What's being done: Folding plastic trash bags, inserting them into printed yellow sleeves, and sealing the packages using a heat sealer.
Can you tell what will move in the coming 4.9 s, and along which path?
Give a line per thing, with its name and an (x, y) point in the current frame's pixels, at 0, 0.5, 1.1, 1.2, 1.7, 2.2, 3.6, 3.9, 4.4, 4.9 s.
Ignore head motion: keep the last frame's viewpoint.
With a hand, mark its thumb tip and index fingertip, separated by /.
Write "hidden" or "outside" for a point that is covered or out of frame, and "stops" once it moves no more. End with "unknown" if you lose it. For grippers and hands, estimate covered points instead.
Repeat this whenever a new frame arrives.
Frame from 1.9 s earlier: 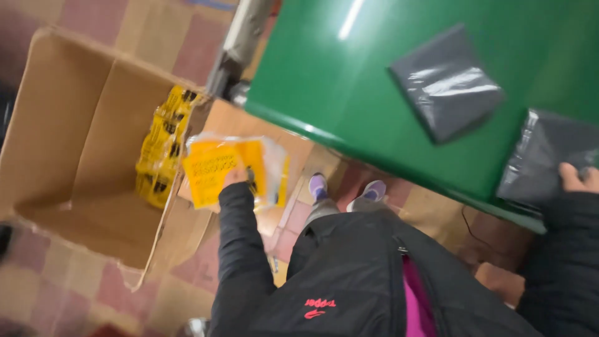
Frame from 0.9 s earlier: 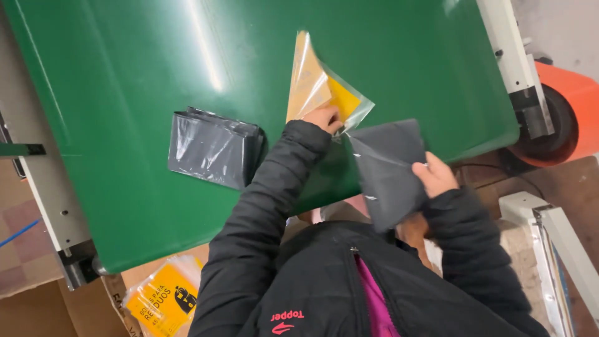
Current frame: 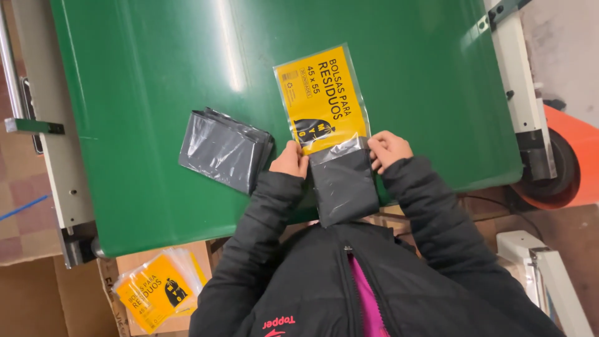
folded black trash bags: (343, 183) (351, 198) hidden hidden hidden hidden hidden hidden hidden hidden
folded black trash bags: (226, 150) (226, 150) (237, 149) (240, 153) (258, 152) (269, 154) (303, 199) (275, 214) (256, 214) (263, 210)
printed yellow plastic sleeve: (321, 103) (348, 146) (357, 114) stops
printed yellow plastic sleeve: (154, 292) (154, 292) (154, 292) (154, 292) (147, 294) (178, 278) (221, 144) (217, 143) (221, 143) (225, 160)
left hand: (310, 157)/(301, 152) (315, 186)/(310, 184) (205, 142)/(182, 129) (207, 140)/(197, 131) (153, 274)/(152, 276) (177, 275)/(178, 277) (242, 173)/(238, 172) (251, 180)/(242, 170) (212, 196)/(203, 200) (226, 210)/(221, 211)
right hand: (371, 142)/(372, 145) (386, 179)/(387, 185) (332, 141)/(338, 123) (277, 144)/(277, 113) (252, 151)/(262, 140) (264, 163)/(271, 153) (313, 201)/(315, 185) (279, 208)/(285, 190) (267, 175)/(275, 171) (282, 178)/(286, 181)

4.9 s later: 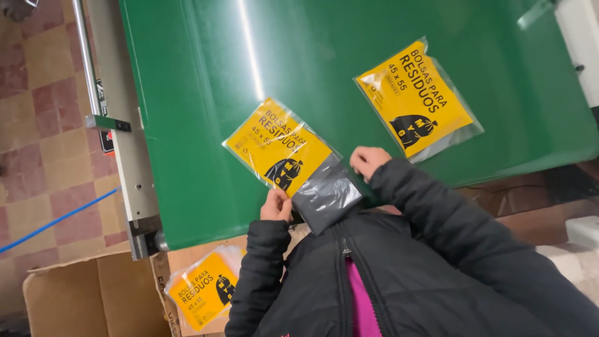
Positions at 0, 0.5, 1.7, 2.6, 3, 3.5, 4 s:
folded black trash bags: (326, 195) (332, 206) hidden hidden hidden hidden hidden
printed yellow plastic sleeve: (280, 150) (306, 164) (394, 100) (374, 98) (369, 112) (377, 114) (380, 113)
left hand: (290, 195)/(285, 196) (298, 211)/(294, 210) (360, 152)/(358, 146) (326, 99)/(353, 102) (342, 110)/(341, 102) (405, 117)/(392, 83) (414, 131)/(398, 87)
right hand: (350, 159)/(352, 162) (355, 179)/(359, 182) (459, 118)/(463, 118) (436, 92)/(433, 98) (421, 134)/(421, 137) (421, 141)/(423, 144) (417, 148)/(422, 148)

